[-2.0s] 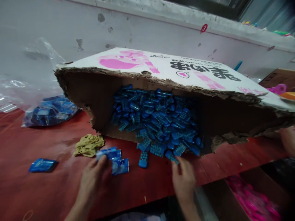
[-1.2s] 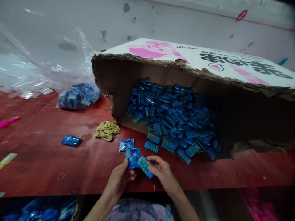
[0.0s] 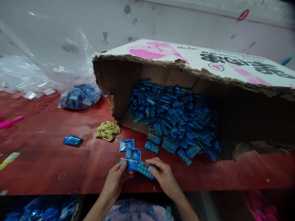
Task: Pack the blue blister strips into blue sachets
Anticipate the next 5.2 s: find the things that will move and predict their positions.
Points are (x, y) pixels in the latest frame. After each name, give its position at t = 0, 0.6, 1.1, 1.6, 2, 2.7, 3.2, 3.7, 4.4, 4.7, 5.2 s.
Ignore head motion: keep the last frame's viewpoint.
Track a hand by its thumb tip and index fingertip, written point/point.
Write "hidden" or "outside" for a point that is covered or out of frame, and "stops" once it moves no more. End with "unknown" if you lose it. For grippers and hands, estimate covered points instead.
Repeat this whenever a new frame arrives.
blue blister strip: (146, 170) (146, 172) (147, 172) (144, 171) (145, 172) (135, 180) (137, 173) (138, 177) hidden hidden hidden
blue sachet: (130, 165) (129, 165) (129, 166) (128, 165) (129, 166) (131, 167) (134, 167) (136, 171) (127, 169) (78, 164) (72, 163)
left hand: (128, 162)/(129, 165) (128, 164)/(129, 164) (127, 164)/(128, 166) (127, 164)/(128, 167) (128, 165)/(129, 163) (132, 166)/(135, 164) (133, 165)/(137, 162) (134, 168)/(140, 165) (125, 167)/(129, 166) (79, 169)/(93, 163) (132, 161)/(131, 159)
right hand: (150, 167)/(144, 163) (148, 167)/(144, 162) (149, 165)/(145, 163) (148, 171)/(142, 166) (148, 167)/(145, 164) (140, 182)/(138, 165) (142, 179)/(143, 158) (142, 180)/(143, 157) (135, 175)/(136, 159) (137, 158)/(134, 155) (138, 159)/(136, 162)

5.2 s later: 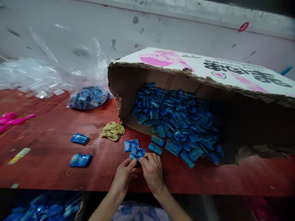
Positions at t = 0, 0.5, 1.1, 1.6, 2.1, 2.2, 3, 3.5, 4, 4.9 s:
blue blister strip: (155, 149) (155, 149) (155, 149) (155, 149) (154, 144) (155, 152) (153, 160) (151, 161) (148, 164) (148, 168)
blue sachet: (137, 155) (139, 162) (140, 165) (140, 168) (137, 165) (137, 163) (138, 164) (135, 163) (131, 161) (134, 164)
left hand: (137, 160)/(136, 159) (140, 161)/(140, 162) (141, 160)/(141, 161) (139, 163)/(140, 169) (135, 161)/(136, 169) (135, 161)/(136, 168) (134, 161)/(137, 168) (134, 162)/(135, 166) (134, 162)/(132, 161) (134, 162)/(133, 161)
right hand: (142, 159)/(140, 162) (143, 161)/(142, 159) (144, 162)/(143, 167) (146, 159)/(144, 169) (152, 149)/(153, 138) (156, 151)/(156, 141) (156, 163)/(156, 150) (152, 166)/(155, 153) (150, 170)/(155, 159) (146, 174)/(152, 162)

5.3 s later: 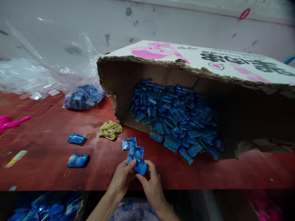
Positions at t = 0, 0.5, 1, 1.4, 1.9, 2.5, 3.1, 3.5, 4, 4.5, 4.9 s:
blue sachet: (136, 164) (136, 167) (135, 168) (136, 163) (134, 167) (136, 164) (137, 168) (101, 156) (91, 155) stops
blue sachet: hidden hidden hidden hidden hidden hidden (137, 152) (137, 152) (136, 152) (136, 161) (136, 159)
left hand: (135, 159)/(136, 159) (134, 166)/(141, 159) (134, 164)/(140, 161) (135, 160)/(139, 160) (130, 158)/(130, 161) (135, 162)/(140, 161) (137, 167)/(141, 163) (97, 158)/(105, 154) (129, 162)/(130, 161) (137, 160)/(137, 161) (138, 157)/(138, 161)
right hand: (139, 176)/(144, 161) (142, 180)/(147, 153) (142, 176)/(144, 155) (141, 172)/(142, 159) (136, 177)/(140, 160) (138, 177)/(145, 154) (142, 181)/(147, 150) (139, 164)/(137, 154) (143, 151)/(141, 154) (141, 157)/(139, 156) (141, 155)/(140, 161)

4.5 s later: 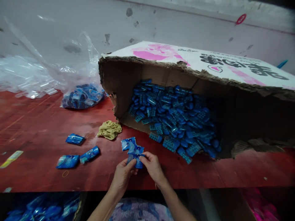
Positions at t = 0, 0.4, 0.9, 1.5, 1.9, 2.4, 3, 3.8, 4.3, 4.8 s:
blue blister strip: (156, 137) (156, 137) (152, 139) (150, 145) (150, 145) (149, 144) (149, 162) (142, 166) (138, 171) hidden
left hand: (137, 160)/(137, 161) (138, 157)/(138, 161) (135, 160)/(134, 164) (138, 165)/(138, 165) (135, 161)/(134, 166) (131, 159)/(133, 164) (129, 158)/(132, 161) (130, 158)/(131, 158) (133, 163)/(139, 158) (138, 168)/(143, 163)
right hand: (140, 157)/(139, 156) (141, 155)/(139, 161) (152, 144)/(150, 139) (140, 159)/(141, 149) (140, 158)/(142, 150) (147, 148)/(145, 142) (148, 165)/(143, 156) (141, 170)/(138, 161) (138, 176)/(143, 152) (144, 179)/(141, 153)

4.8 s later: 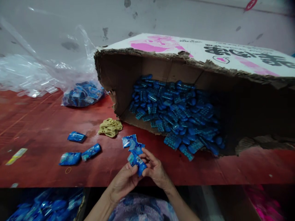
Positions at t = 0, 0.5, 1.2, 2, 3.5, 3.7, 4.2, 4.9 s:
blue sachet: (137, 163) (93, 154) (103, 155) stops
blue blister strip: hidden (171, 143) (171, 143) (170, 143) (146, 165) (142, 166) (140, 167) hidden
blue sachet: hidden (136, 149) (136, 152) (138, 157) (133, 158) (131, 158) (135, 159) (132, 160)
blue blister strip: hidden (174, 139) (174, 139) (175, 138) (160, 148) stops
left hand: (139, 166)/(144, 160) (93, 156)/(102, 150) (138, 156)/(137, 157) (137, 156)/(137, 160) (133, 155)/(137, 157) (136, 156)/(137, 156) (137, 161)/(141, 157) (134, 160)/(137, 159)
right hand: (144, 176)/(142, 150) (142, 151)/(140, 147) (142, 155)/(140, 150) (158, 145)/(159, 142) (142, 166)/(140, 158) (140, 168)/(137, 159) (143, 168)/(145, 149) (138, 166)/(137, 153)

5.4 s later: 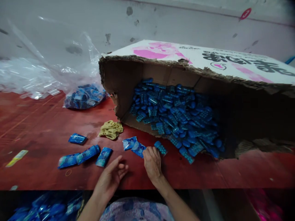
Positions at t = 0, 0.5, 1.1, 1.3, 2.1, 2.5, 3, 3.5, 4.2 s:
blue blister strip: (160, 148) (160, 148) (160, 148) (160, 148) (157, 149) (154, 155) (146, 162) (143, 171) hidden
blue sachet: (140, 150) (139, 152) (137, 161) (138, 161) (139, 158) (137, 161) (135, 159) (138, 166) (136, 165)
left hand: (119, 160)/(121, 156) (136, 158)/(134, 155) (139, 159)/(139, 160) (140, 159)/(139, 161) (135, 159)/(136, 163) (136, 159)/(138, 164) (134, 158)/(136, 158) (137, 164)/(139, 158) (134, 162)/(137, 162)
right hand: (146, 152)/(143, 155) (146, 153)/(143, 155) (143, 154)/(142, 159) (144, 153)/(143, 160) (157, 148)/(157, 139) (152, 158)/(154, 146) (143, 170)/(146, 158) (145, 175)/(147, 149) (142, 171)/(142, 153)

